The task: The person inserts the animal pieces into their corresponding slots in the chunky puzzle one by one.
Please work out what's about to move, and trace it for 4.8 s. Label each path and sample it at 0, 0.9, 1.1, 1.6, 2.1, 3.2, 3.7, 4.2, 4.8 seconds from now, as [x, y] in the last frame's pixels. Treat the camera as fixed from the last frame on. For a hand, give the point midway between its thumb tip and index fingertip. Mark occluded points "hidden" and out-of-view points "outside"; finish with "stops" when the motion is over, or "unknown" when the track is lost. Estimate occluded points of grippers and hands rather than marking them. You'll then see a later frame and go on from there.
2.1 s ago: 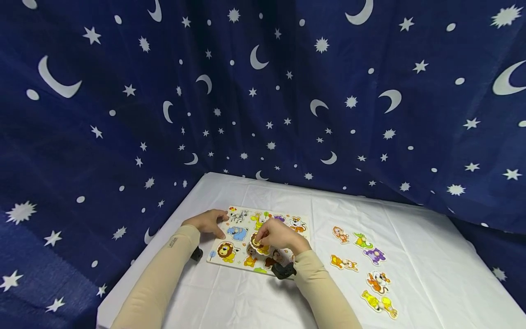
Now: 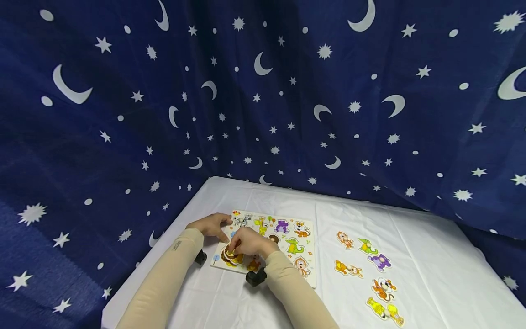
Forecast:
right hand: [236, 256] [232, 257] [232, 257] [232, 258] [234, 256] [261, 246] [274, 245] [290, 240] [309, 239]

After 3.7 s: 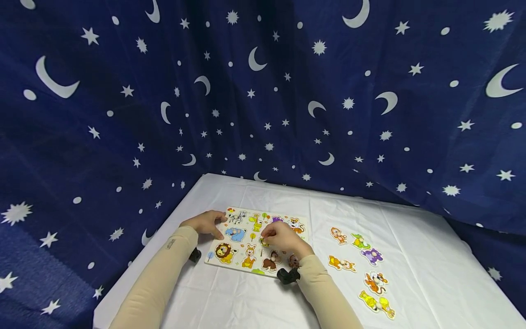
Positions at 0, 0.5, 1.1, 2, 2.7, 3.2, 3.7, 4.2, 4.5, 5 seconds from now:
monkey puzzle piece: [339, 235] [339, 235] [339, 235] [339, 235] [337, 234] [338, 234] [336, 235] [333, 236] [329, 237] [325, 238]
right hand: [269, 241] [284, 237] [304, 236] [343, 234] [344, 239] [344, 239] [343, 238] [339, 240] [334, 239] [331, 238]

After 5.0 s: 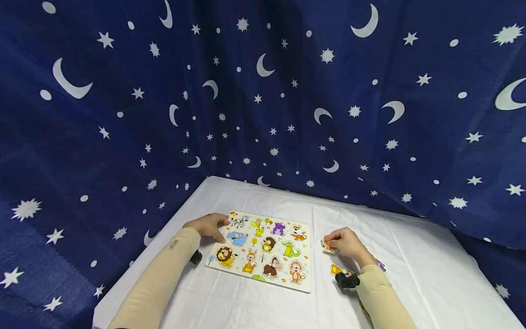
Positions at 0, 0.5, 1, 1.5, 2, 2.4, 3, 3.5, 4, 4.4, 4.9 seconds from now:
monkey puzzle piece: [328, 245] [324, 245] [322, 246] [318, 249] [310, 253] [301, 262] [298, 269] stops
right hand: [334, 245] [328, 248] [326, 247] [321, 250] [312, 254] [305, 262] [303, 271] [302, 275] stops

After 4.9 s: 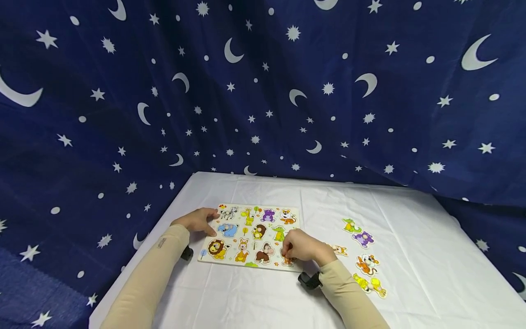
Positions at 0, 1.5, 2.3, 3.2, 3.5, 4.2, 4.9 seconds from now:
orange kangaroo puzzle piece: [337, 249] [337, 249] [330, 248] [334, 246] [332, 243] [325, 234] [309, 228]
right hand: [293, 260] [337, 247] [341, 251] [341, 249] [341, 245] [334, 235] [319, 227]

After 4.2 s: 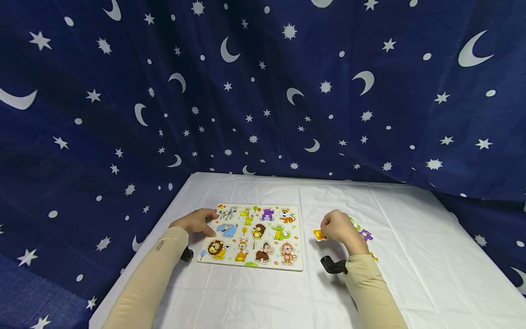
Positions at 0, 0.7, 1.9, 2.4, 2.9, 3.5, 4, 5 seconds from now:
orange kangaroo puzzle piece: [323, 234] [311, 227] [290, 228] [283, 232] [272, 236] [257, 240] [248, 245] [240, 252]
right hand: [333, 233] [318, 226] [293, 228] [287, 231] [275, 234] [260, 238] [250, 243] [241, 253]

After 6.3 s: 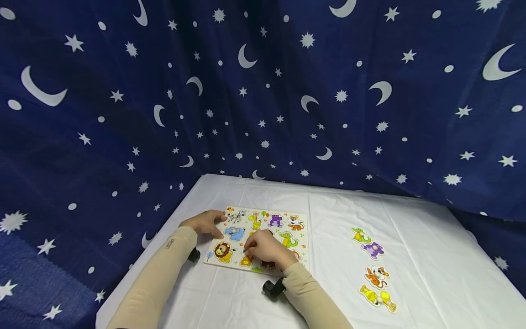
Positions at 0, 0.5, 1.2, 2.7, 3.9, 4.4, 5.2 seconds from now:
right hand: [250, 255] [264, 239] [306, 215] [365, 228] [369, 238] [369, 238] [362, 233]

